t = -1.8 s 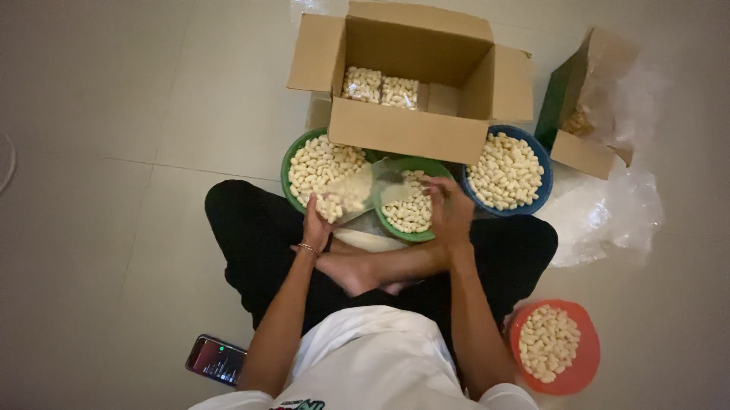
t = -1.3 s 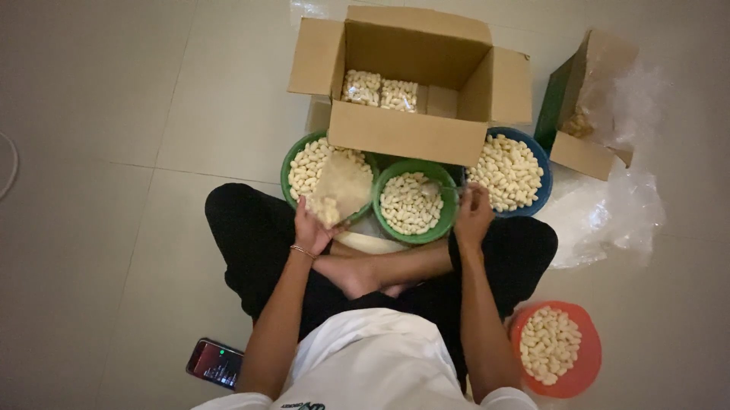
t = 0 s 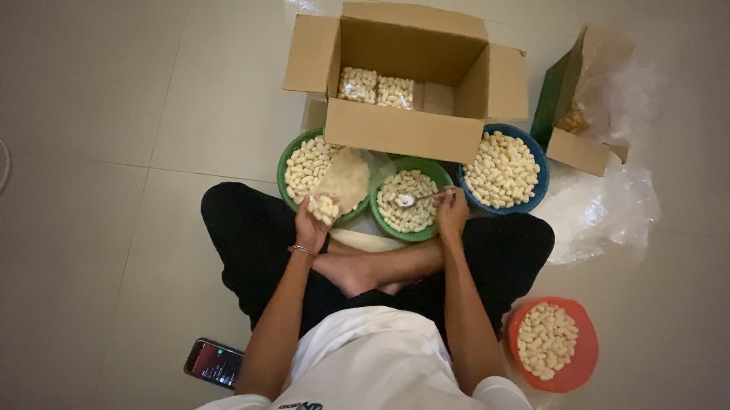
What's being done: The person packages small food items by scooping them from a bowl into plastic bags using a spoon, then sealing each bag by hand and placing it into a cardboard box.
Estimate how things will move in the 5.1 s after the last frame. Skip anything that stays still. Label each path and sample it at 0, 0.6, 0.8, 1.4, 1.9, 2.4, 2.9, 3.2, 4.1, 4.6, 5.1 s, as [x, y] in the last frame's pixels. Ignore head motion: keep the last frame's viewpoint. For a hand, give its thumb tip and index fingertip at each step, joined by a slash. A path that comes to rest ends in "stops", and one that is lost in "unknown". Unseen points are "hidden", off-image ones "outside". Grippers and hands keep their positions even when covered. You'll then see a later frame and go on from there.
clear plastic bag of snacks: [343, 184] [356, 190] [359, 191] [351, 191] [344, 191] [349, 192] [345, 191] [348, 193] [356, 194] [356, 195] [345, 189]
metal spoon: [425, 197] [463, 178] [459, 173] [381, 175] [437, 182] [428, 187] [422, 194] [422, 194] [447, 189] [409, 174] [450, 165]
right hand: [448, 189]/[442, 195] [503, 180]/[499, 173] [500, 170]/[495, 165] [410, 175]/[402, 171] [464, 183]/[463, 177] [445, 188]/[439, 183] [448, 190]/[441, 189] [442, 190]/[435, 191] [478, 186]/[472, 187] [442, 166]/[435, 166] [484, 179]/[479, 174]

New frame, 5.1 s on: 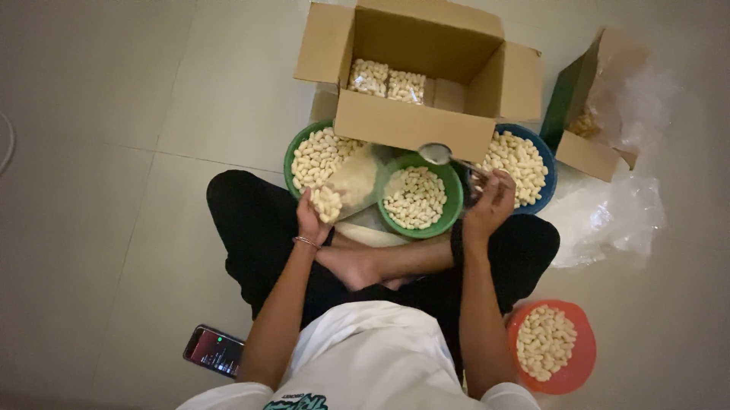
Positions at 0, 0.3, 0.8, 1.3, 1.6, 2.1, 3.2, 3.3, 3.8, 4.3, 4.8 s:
clear plastic bag of snacks: [350, 183] [348, 184] [351, 185] [354, 185] [354, 185] [355, 185] [362, 188] [363, 188] [365, 189] [361, 187] [358, 186]
metal spoon: [459, 163] [446, 190] [422, 194] [423, 196] [421, 200] [423, 202] [441, 195] [452, 187] [436, 168] [464, 161] [440, 184]
left hand: [307, 184]/[324, 183] [305, 184]/[322, 182] [312, 190]/[327, 184] [316, 182]/[328, 187] [314, 186]/[328, 185] [316, 186]/[330, 185] [320, 190]/[329, 186] [321, 190]/[330, 187] [323, 189]/[332, 190] [319, 192]/[331, 187] [317, 192]/[329, 185]
right hand: [492, 179]/[488, 174] [465, 190]/[462, 185] [440, 189]/[434, 188] [447, 188]/[441, 187] [447, 190]/[440, 189] [445, 192]/[438, 191] [466, 185]/[462, 183] [486, 176]/[480, 175] [472, 153]/[464, 155] [504, 165]/[496, 164] [459, 184]/[457, 179]

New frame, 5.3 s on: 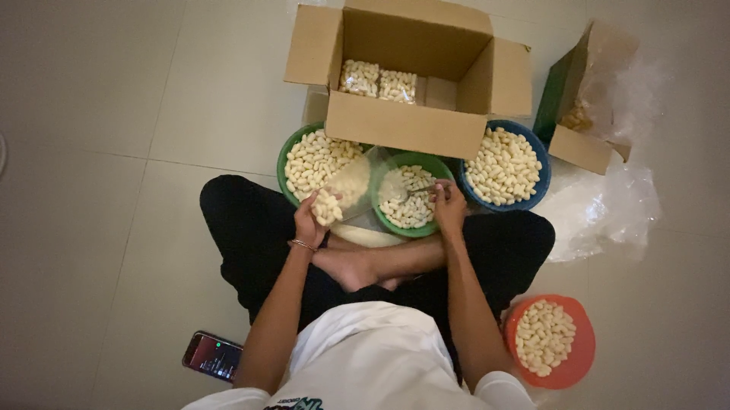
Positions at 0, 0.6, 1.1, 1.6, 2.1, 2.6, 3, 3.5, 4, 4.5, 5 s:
metal spoon: [423, 189] [429, 190] [456, 163] [375, 169] [444, 182] [432, 200] [437, 183] [424, 191] [422, 192] [463, 171] [404, 161]
right hand: [440, 186]/[435, 183] [453, 187]/[450, 185] [500, 155]/[491, 153] [399, 163]/[393, 159] [474, 178]/[472, 175] [457, 187]/[451, 187] [463, 184]/[457, 178] [447, 187]/[439, 184] [452, 188]/[444, 188] [507, 168]/[495, 164] [437, 150]/[431, 146]

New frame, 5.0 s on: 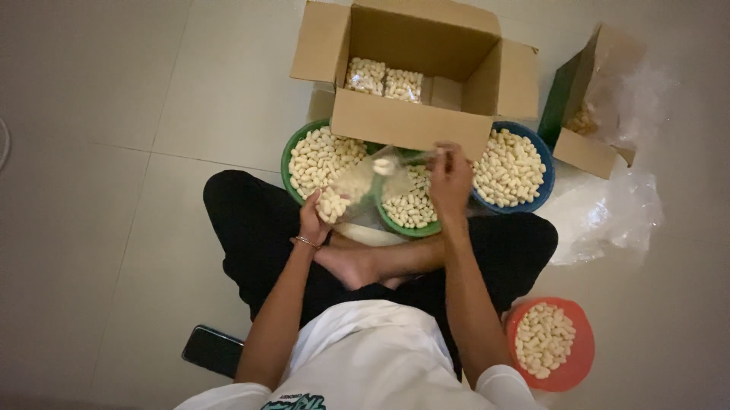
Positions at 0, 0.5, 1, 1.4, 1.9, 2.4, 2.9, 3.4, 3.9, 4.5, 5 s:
clear plastic bag of snacks: [362, 186] [344, 179] [344, 180] [347, 180] [347, 181] [348, 181] [350, 181] [357, 184] [361, 186] [353, 181] [353, 183]
metal spoon: [409, 159] [454, 160] [436, 193] [441, 173] [433, 181] [423, 188] [424, 193] [450, 184] [436, 161] [453, 170] [436, 205]
right hand: [442, 149]/[436, 145] [486, 166]/[485, 162] [457, 181]/[452, 181] [457, 178]/[453, 170] [461, 180]/[454, 176] [446, 183]/[439, 182] [451, 182]/[444, 187] [481, 180]/[477, 178] [474, 150]/[469, 147] [487, 171]/[482, 165] [454, 200]/[449, 197]

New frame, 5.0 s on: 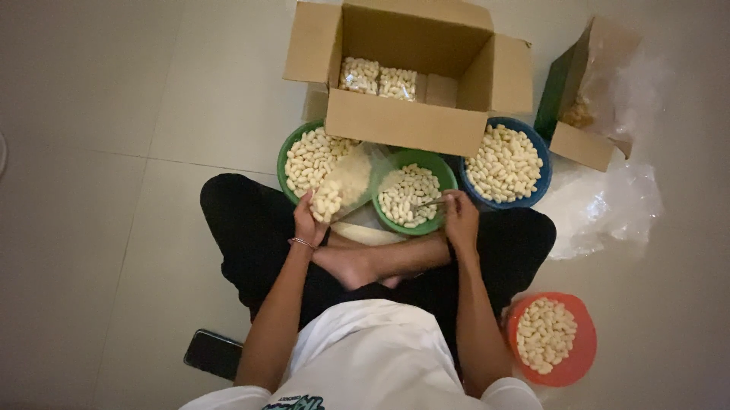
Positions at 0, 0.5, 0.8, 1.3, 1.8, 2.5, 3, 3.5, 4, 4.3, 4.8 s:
metal spoon: [432, 203] [422, 187] [417, 192] [418, 193] [436, 187] [422, 160] [441, 153] [428, 181] [416, 191] [413, 195] [431, 190]
right hand: [450, 197]/[446, 194] [446, 185]/[440, 181] [442, 185]/[435, 184] [451, 185]/[442, 184] [468, 181]/[464, 178] [461, 147]/[452, 145] [487, 161]/[480, 158] [445, 184]/[441, 178] [442, 185]/[436, 183] [441, 186]/[434, 185] [459, 183]/[456, 185]

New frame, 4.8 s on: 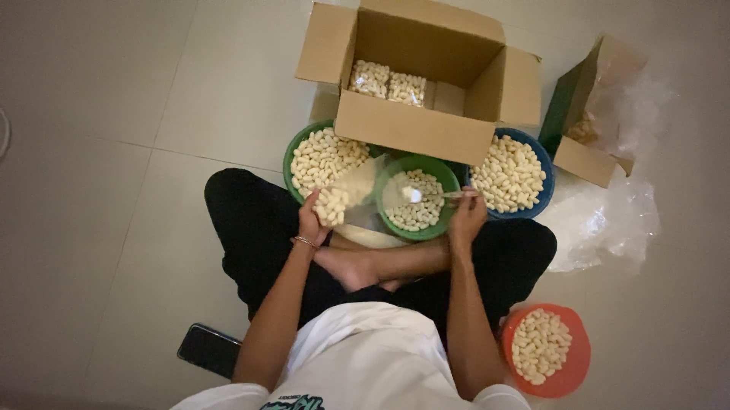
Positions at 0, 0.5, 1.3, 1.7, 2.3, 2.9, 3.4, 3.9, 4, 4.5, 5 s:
clear plastic bag of snacks: [359, 192] [363, 196] [356, 188] [356, 188] [357, 188] [360, 190] [360, 191] [366, 194] [366, 194] [352, 187] [344, 182]
metal spoon: [436, 196] [458, 178] [457, 180] [432, 203] [428, 190] [422, 196] [427, 196] [466, 175] [458, 174] [411, 164] [418, 201]
right hand: [464, 191]/[461, 192] [508, 170]/[500, 166] [495, 177]/[490, 182] [453, 196]/[447, 194] [454, 190]/[448, 185] [448, 192]/[440, 189] [457, 194]/[452, 191] [515, 170]/[505, 167] [506, 168]/[497, 163] [448, 174]/[441, 167] [438, 194]/[434, 191]

